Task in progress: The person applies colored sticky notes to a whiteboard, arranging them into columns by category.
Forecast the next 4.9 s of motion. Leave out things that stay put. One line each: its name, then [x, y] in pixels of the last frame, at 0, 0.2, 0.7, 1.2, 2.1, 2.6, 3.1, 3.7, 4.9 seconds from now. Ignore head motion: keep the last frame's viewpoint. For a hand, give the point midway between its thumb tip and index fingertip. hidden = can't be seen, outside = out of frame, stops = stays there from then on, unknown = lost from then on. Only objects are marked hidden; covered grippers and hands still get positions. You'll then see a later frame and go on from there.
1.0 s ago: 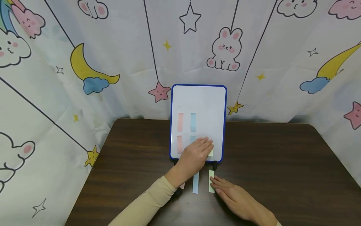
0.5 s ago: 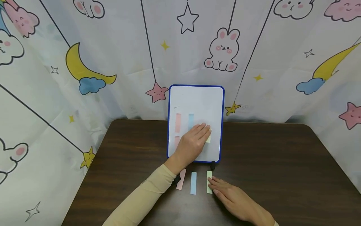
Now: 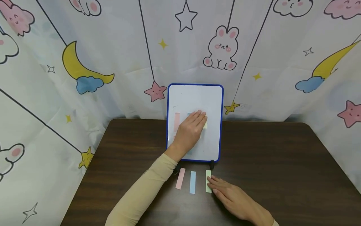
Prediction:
left hand: [205, 120] [205, 118] [207, 121] [207, 122] [206, 122] [206, 122] [207, 122] [208, 125] [206, 131]
right hand: [211, 188] [211, 187] [211, 187] [211, 187] [212, 177] [216, 162] [213, 153] stops

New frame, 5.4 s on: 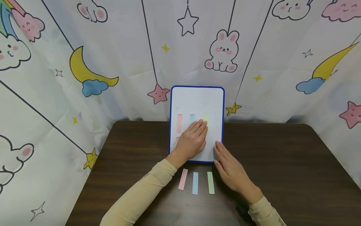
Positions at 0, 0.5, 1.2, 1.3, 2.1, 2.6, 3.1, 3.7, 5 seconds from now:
left hand: [208, 132] [208, 135] [211, 163] [212, 167] [213, 186] [214, 188] [212, 186] [211, 186] [210, 180]
right hand: [215, 155] [216, 155] [216, 159] [216, 161] [215, 186] [214, 189] [214, 189] [216, 187] [213, 190]

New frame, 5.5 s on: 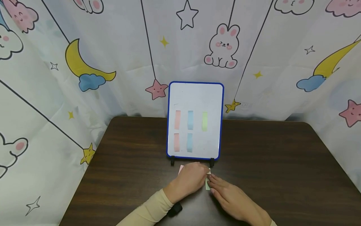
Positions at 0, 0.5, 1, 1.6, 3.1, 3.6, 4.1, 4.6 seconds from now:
light green sticky note strip: [209, 171] [209, 168] [208, 164] [206, 158] [206, 142] stops
left hand: [208, 174] [209, 170] [209, 166] [207, 158] [208, 141] [205, 143] stops
right hand: [210, 187] [209, 186] [210, 186] [210, 187] [210, 187] [210, 187] [209, 183] [216, 167]

